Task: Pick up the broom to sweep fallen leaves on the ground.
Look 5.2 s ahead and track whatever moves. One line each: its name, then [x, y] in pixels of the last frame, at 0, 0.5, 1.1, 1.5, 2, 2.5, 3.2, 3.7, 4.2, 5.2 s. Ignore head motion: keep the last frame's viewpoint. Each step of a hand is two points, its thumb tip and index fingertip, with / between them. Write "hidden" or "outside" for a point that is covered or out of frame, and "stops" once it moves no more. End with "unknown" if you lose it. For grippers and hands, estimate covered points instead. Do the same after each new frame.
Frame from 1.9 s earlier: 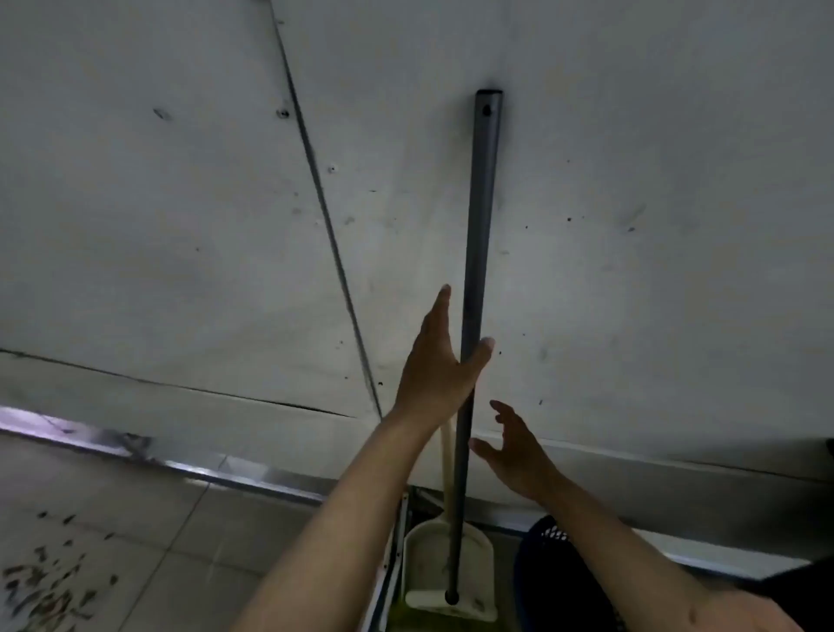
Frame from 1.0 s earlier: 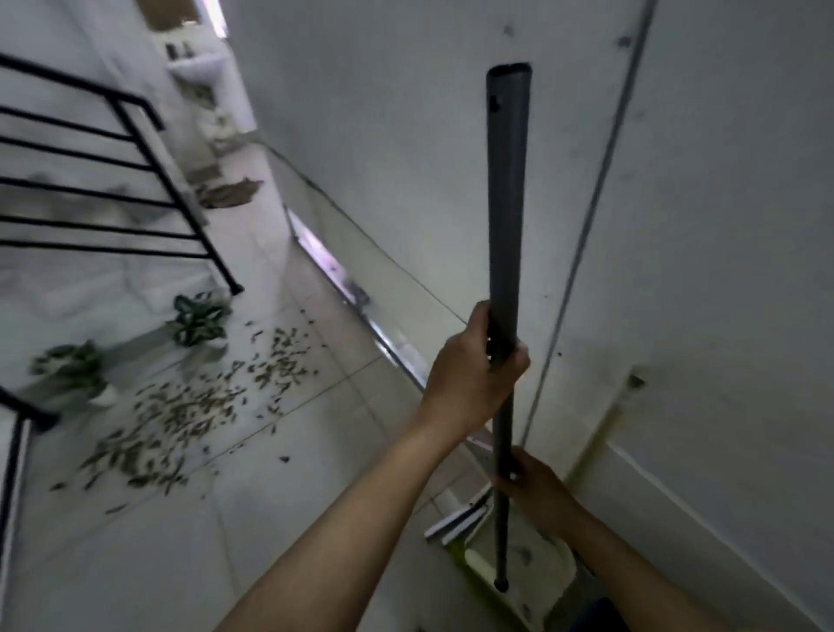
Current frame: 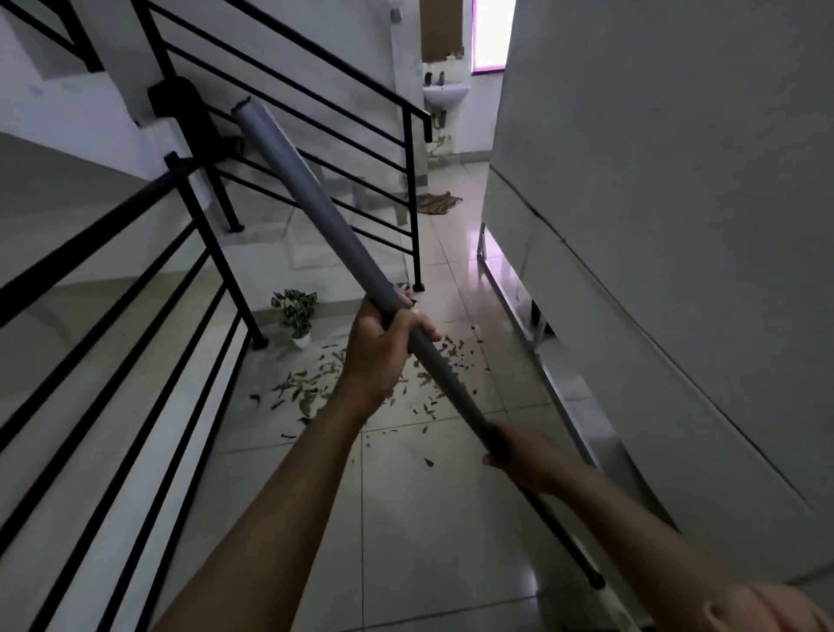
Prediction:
broom with gray handle and green bristles: [469, 410] [443, 349] [425, 293] [413, 264] [417, 250] [420, 257] [408, 269] [385, 302] [372, 301] [382, 298]
pile of dry leaves: [397, 382] [397, 382] [397, 382] [397, 382] [397, 382] [397, 382] [397, 382] [371, 313] [367, 303] [368, 303]
left hand: [414, 312]/[413, 300] [403, 294]/[399, 289] [395, 252]/[396, 242] [385, 223]/[387, 211] [393, 217]/[393, 215] [405, 220]/[406, 219] [384, 234]/[382, 236] [353, 274]/[356, 271] [339, 251]/[337, 270] [345, 255]/[352, 262]
right hand: [480, 453]/[473, 430] [464, 362]/[459, 355] [442, 300]/[437, 299] [424, 274]/[421, 273] [428, 253]/[419, 252] [429, 263]/[423, 261] [412, 273]/[408, 272] [389, 304]/[383, 303] [378, 304]/[374, 305] [387, 300]/[383, 301]

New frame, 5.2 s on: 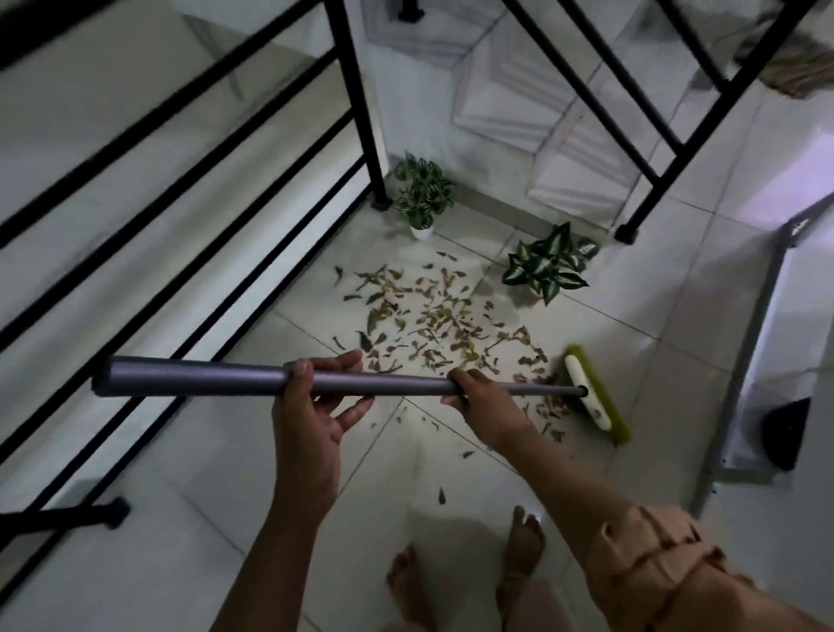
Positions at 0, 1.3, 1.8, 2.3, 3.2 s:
broom with gray handle and green bristles: [437, 386] [391, 355] [243, 270] [354, 303] [252, 245]
pile of dry leaves: [443, 332] [436, 321] [412, 310] [433, 308] [413, 299]
left hand: [308, 361]/[336, 367] [212, 266]/[308, 300] outside/[131, 199] [185, 174]/[292, 235] [22, 127]/[169, 172]
right hand: [444, 392]/[446, 375] [410, 372]/[419, 370] [289, 299]/[301, 300] [394, 335]/[399, 338] [283, 268]/[290, 270]

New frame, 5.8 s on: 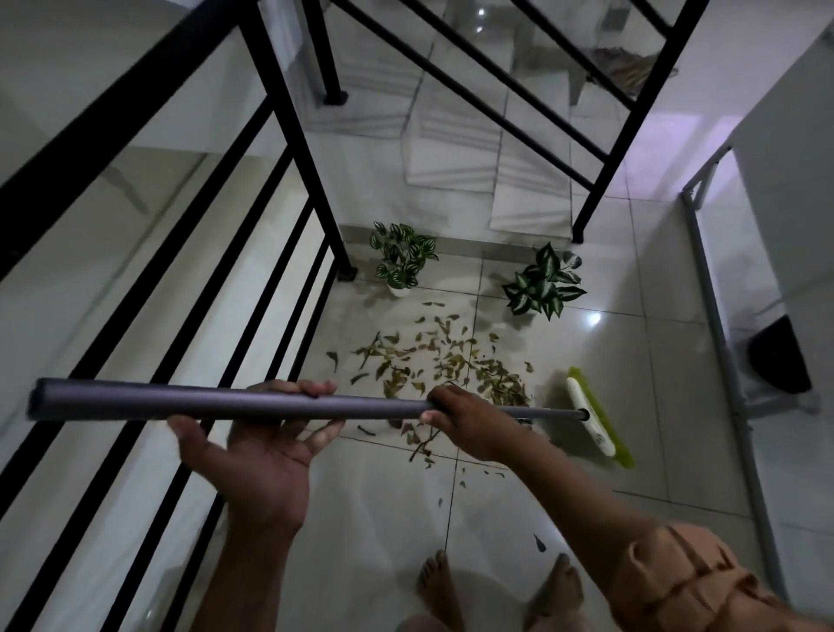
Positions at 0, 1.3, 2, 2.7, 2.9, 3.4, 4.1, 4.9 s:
broom with gray handle and green bristles: [414, 409] [456, 380] outside outside outside outside [522, 332] [487, 325]
pile of dry leaves: [443, 367] [443, 399] [499, 392] stops
left hand: [187, 403]/[307, 381] [356, 418]/[403, 313] [720, 303]/[710, 236] outside outside [736, 297]/[742, 280] [486, 356]/[469, 317] [464, 352]/[457, 330]
right hand: [421, 412]/[423, 410] [459, 383]/[452, 347] outside outside outside outside [629, 255]/[633, 244] [557, 265]/[552, 254]

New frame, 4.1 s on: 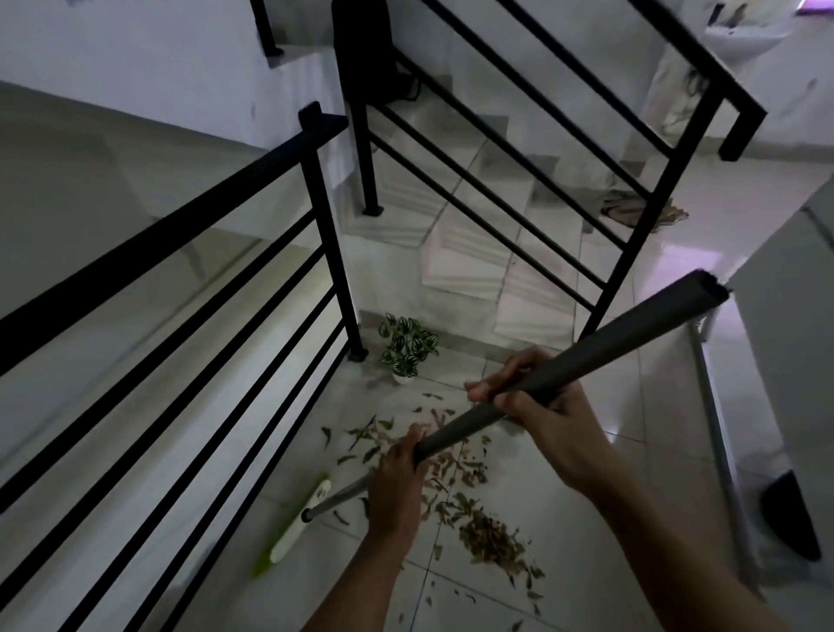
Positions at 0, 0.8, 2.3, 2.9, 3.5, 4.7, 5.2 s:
broom with gray handle and green bristles: [440, 439] [431, 428] [550, 482] [585, 503] [565, 466] [572, 465] [567, 478]
pile of dry leaves: [453, 495] [453, 495] [489, 508] [471, 490] [497, 513] [502, 521] [500, 519]
left hand: [425, 457]/[417, 418] [417, 449]/[416, 427] [513, 488]/[530, 459] [545, 499]/[564, 503] [528, 459]/[548, 443] [537, 461]/[556, 448] [534, 470]/[552, 461]
right hand: [498, 391]/[498, 383] [481, 385]/[477, 376] [646, 495]/[651, 487] [674, 527]/[669, 514] [639, 488]/[645, 476] [649, 490]/[650, 481] [642, 507]/[644, 482]

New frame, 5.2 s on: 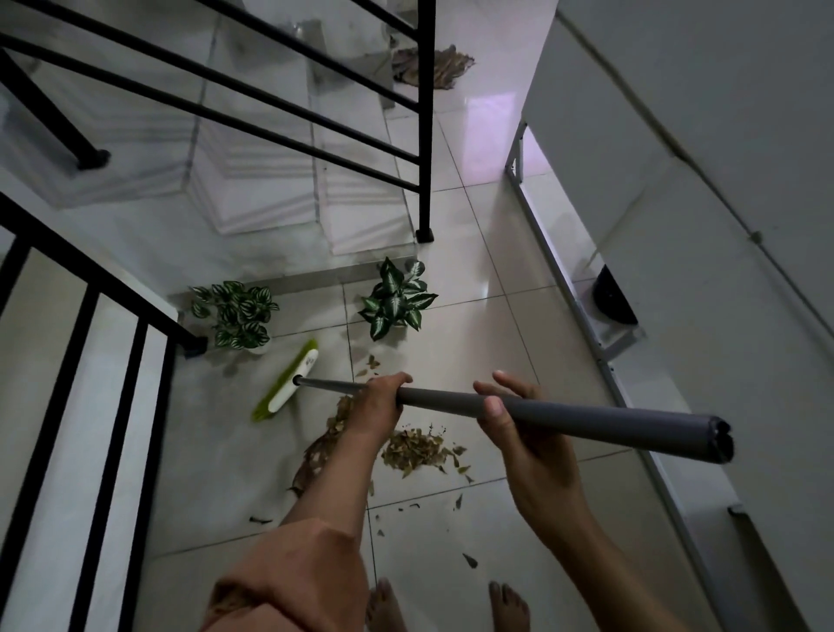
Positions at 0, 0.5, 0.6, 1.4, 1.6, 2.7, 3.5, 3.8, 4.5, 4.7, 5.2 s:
broom with gray handle and green bristles: [420, 397] [544, 445] [550, 449] [477, 445] [542, 468] outside outside outside outside outside outside
pile of dry leaves: [395, 448] [417, 481] [422, 479] [382, 463] [427, 496] outside outside outside outside outside outside
left hand: [396, 396]/[411, 376] [502, 432]/[514, 396] [504, 435]/[518, 398] [441, 435]/[458, 416] [489, 450]/[507, 420] [500, 612]/[526, 603] [407, 603]/[434, 570] [398, 599]/[413, 554] [464, 573]/[474, 530] [424, 607]/[431, 561] [503, 572]/[511, 553]
right hand: [485, 411]/[484, 374] outside/[732, 451] outside/[754, 466] [657, 503]/[600, 461] outside/[777, 504] unknown

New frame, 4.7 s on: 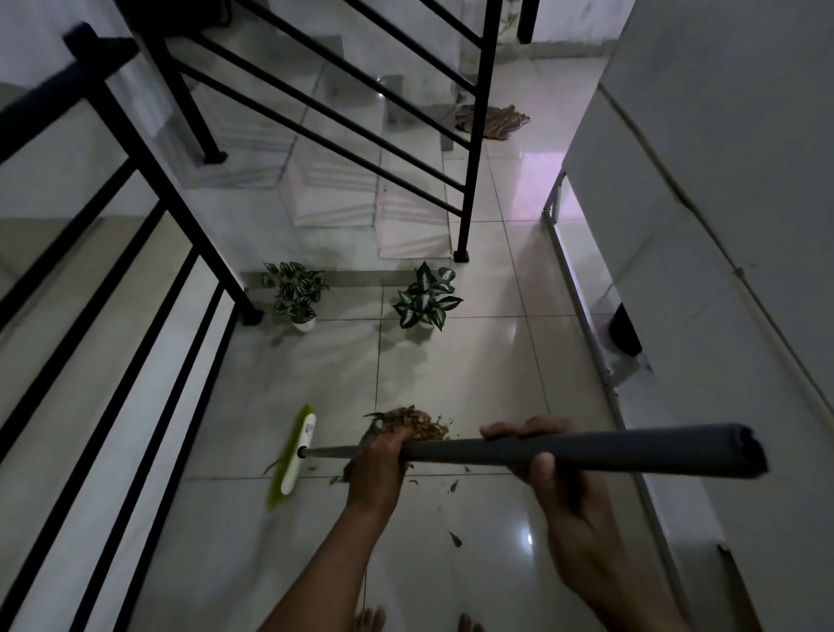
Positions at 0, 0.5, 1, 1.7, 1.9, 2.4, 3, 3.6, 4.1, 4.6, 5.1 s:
broom with gray handle and green bristles: [424, 451] [487, 429] [362, 455] [467, 422] [483, 420] [485, 465] [489, 433] [484, 428] [551, 434] [512, 442] [467, 511]
pile of dry leaves: [401, 427] [390, 460] [376, 429] [381, 469] [391, 478] [411, 473] [406, 474] [402, 455] [441, 490] [498, 523] [451, 592]
left hand: [409, 452]/[419, 427] [467, 428]/[475, 418] [346, 459]/[355, 442] [442, 424]/[454, 420] [451, 420]/[463, 410] [461, 471]/[472, 452] [464, 433]/[469, 413] [462, 429]/[476, 411] [511, 424]/[527, 410] [473, 428]/[485, 414] [441, 478]/[445, 467]
right hand: [537, 461]/[513, 434] [687, 447]/[631, 407] [442, 464]/[429, 444] [622, 405]/[578, 381] [703, 390]/[629, 353] [674, 453]/[616, 410] [720, 386]/[640, 348] [611, 468]/[582, 425] outside/[777, 448] [783, 494]/[713, 429] [730, 534]/[639, 435]

